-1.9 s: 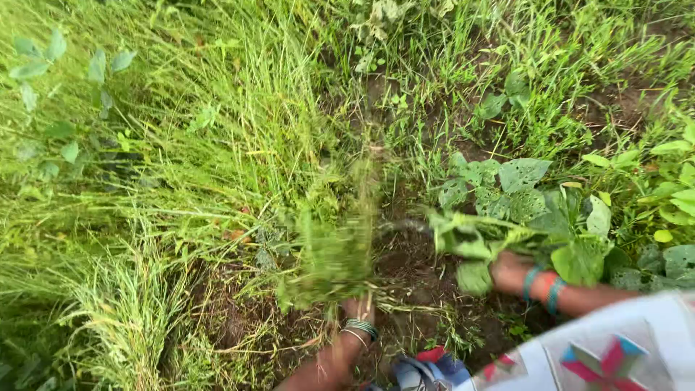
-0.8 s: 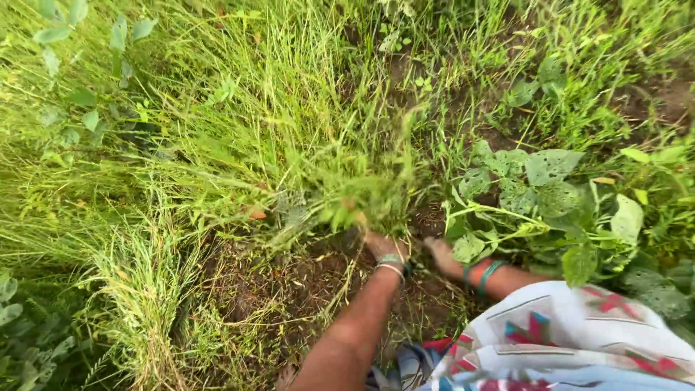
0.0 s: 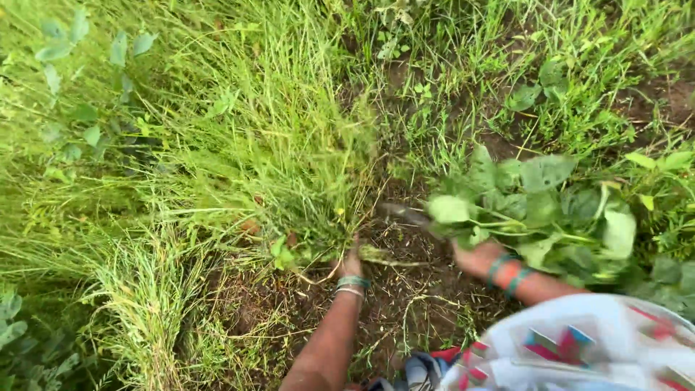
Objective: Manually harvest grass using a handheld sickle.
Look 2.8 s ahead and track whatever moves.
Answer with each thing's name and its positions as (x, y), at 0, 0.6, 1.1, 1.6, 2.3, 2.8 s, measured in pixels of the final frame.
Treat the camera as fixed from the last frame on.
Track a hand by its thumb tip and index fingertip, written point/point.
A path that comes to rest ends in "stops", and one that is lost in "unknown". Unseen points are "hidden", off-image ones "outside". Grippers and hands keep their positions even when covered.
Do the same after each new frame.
curved metal sickle: (418, 219) (402, 252) (435, 225) (401, 256) (448, 279) (486, 296)
large bunch of long grass: (317, 206) (356, 188) (318, 220) (324, 214) (387, 195) (304, 175)
left hand: (347, 235)/(340, 245) (377, 232)/(354, 228) (342, 255)/(327, 273) (361, 239)/(354, 245) (388, 255)/(388, 258) (344, 215)/(353, 217)
right hand: (467, 259)/(468, 252) (443, 266)/(427, 255) (510, 243)/(481, 248) (433, 275)/(418, 258) (500, 302)/(485, 282) (552, 289)/(522, 272)

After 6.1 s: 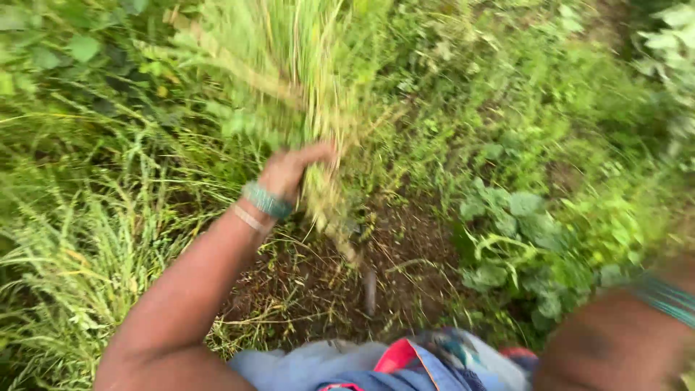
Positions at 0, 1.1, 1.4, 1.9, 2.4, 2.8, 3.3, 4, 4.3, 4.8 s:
curved metal sickle: (369, 291) (388, 224) (410, 220) (435, 250) (408, 292) (401, 257) (380, 240) (366, 251) (374, 255) (372, 251)
large bunch of long grass: (304, 92) (340, 143) (345, 134) (330, 165) (406, 206) (246, 79) (293, 172) (358, 146) (343, 145) (332, 156)
left hand: (325, 150)/(327, 142) (323, 184)/(334, 182) (330, 182)/(341, 192) (310, 243)/(310, 239) (400, 272)/(398, 251) (275, 142)/(281, 152) (300, 231)/(296, 221) (367, 221)/(345, 192) (339, 218)/(327, 205) (317, 216)/(316, 209)
right hand: (643, 190)/(638, 176) (392, 275)/(407, 260) (437, 280)/(447, 261) (473, 301)/(476, 279) (411, 323)/(414, 299) (433, 309)/(439, 295) (402, 280)/(411, 272) (384, 280)/(385, 257) (407, 313)/(406, 286) (420, 297)/(411, 279)

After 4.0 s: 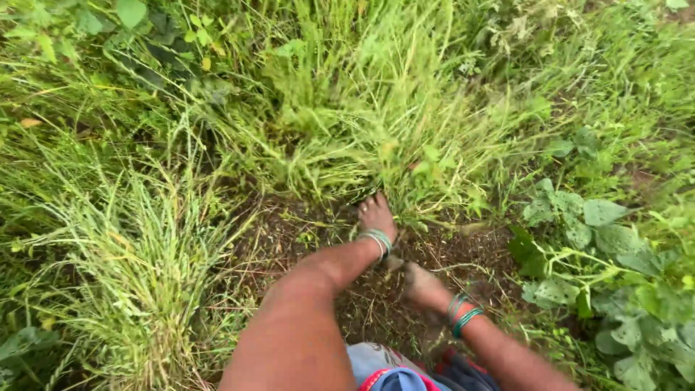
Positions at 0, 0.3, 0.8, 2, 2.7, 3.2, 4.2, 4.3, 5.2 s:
curved metal sickle: (395, 264) (404, 272) (403, 269) (431, 242) (403, 253) (415, 248) (399, 225) (398, 224) (437, 261)
large bunch of long grass: (396, 147) (380, 144) (365, 152) (91, 86) (152, 242) (140, 256) stops
small grass bunch with reddish leaves: hidden hidden hidden hidden hidden (354, 176) (334, 194) (320, 201) (307, 207)
left hand: (396, 226)/(376, 193) (368, 220)/(356, 204) (344, 213)/(343, 204) (147, 167)/(159, 160) (209, 292)/(180, 270) (341, 242)/(330, 221) (328, 207)/(325, 206) (363, 204)/(358, 202) (333, 223)/(327, 214)
right hand: (407, 289)/(411, 265) (430, 329)/(431, 300) (445, 315)/(437, 294) (468, 289)/(461, 254) (440, 287)/(437, 261) (426, 297)/(435, 288) (418, 289)/(422, 271) (416, 283)/(420, 261) (454, 323)/(459, 308)

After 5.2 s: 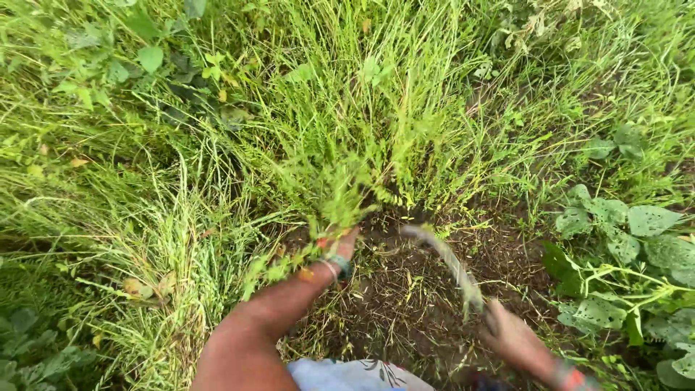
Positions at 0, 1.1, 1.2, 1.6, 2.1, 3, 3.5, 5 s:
curved metal sickle: (456, 267) (446, 263) (454, 253) (412, 251) (400, 276) (373, 243) (386, 248) (358, 203)
small grass bunch with reddish leaves: (331, 212) (351, 152) (354, 173) (341, 250) (377, 208) (312, 183) (341, 162) (318, 142)
left hand: (357, 227)/(352, 218) (359, 200)/(355, 199) (373, 203)/(372, 212) (365, 286)/(354, 294) (404, 246)/(385, 216) (349, 207)/(335, 215) (338, 217)/(330, 208) (328, 173)/(324, 169)
right hand: (484, 332)/(489, 315) (481, 332)/(478, 301) (485, 327)/(485, 303) (444, 311)/(444, 283) (416, 311)/(417, 281) (393, 287)/(392, 268) (417, 304)/(415, 275) (379, 230)/(380, 215)

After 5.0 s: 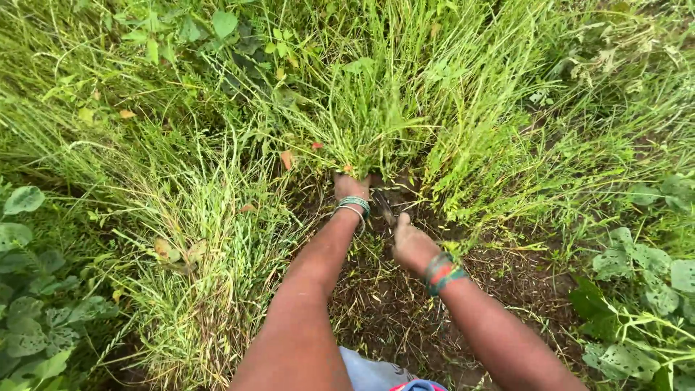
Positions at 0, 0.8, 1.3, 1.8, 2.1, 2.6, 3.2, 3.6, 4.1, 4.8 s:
curved metal sickle: (387, 211) (393, 213) (380, 229) (416, 248) (361, 234) (363, 246) (438, 212) (415, 220) (429, 230) (447, 251)
small grass bunch with reddish leaves: (350, 141) (305, 178) (348, 150) (327, 185) (287, 189) (346, 153) (359, 151) (369, 139) (371, 141) (319, 135)
left hand: (355, 174)/(350, 169) (342, 196)/(333, 217) (370, 196)/(344, 184) (339, 210)/(338, 209) (327, 206)/(311, 222) (349, 205)/(335, 197) (389, 191)/(364, 166) (397, 171)/(385, 171) (394, 184)/(381, 191) (351, 165)/(341, 170)
right hand: (404, 242)/(406, 227) (408, 251)/(406, 224) (394, 262)/(393, 244) (437, 314)/(448, 282) (386, 268)/(379, 252) (383, 287)/(387, 249) (442, 268)/(459, 255) (412, 255)/(423, 238) (443, 298)/(460, 270) (463, 327)/(474, 307)

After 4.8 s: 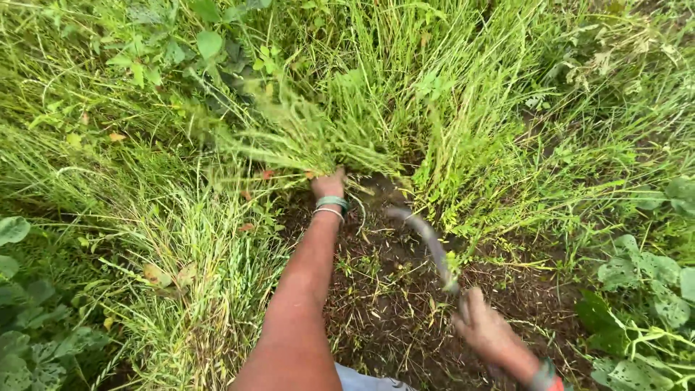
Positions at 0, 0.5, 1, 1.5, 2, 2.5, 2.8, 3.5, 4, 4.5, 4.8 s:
curved metal sickle: (435, 249) (387, 205) (398, 218) (403, 205) (370, 208) (418, 238) (382, 195) (367, 241) (391, 233) (339, 251) (339, 240)
small grass bunch with reddish leaves: (309, 141) (330, 140) (339, 135) (311, 158) (330, 142) (332, 154) (290, 174) (327, 143) (277, 207) (261, 192) (293, 169)
left hand: (342, 169)/(332, 175) (377, 180)/(359, 190) (369, 171)/(363, 168) (343, 192)/(336, 193) (365, 181)/(349, 190) (350, 187)/(345, 192) (318, 218)/(319, 201) (346, 194)/(333, 190) (316, 231)/(311, 243) (306, 211)/(299, 233) (324, 212)/(307, 218)
right hand: (453, 323)/(463, 303) (395, 248)/(400, 218) (412, 274)/(411, 231) (405, 249)/(418, 227) (385, 241)/(387, 217) (437, 309)/(442, 285) (391, 248)/(401, 223) (392, 297)/(392, 247) (420, 293)/(427, 268) (369, 275)/(362, 263) (364, 262)/(358, 254)

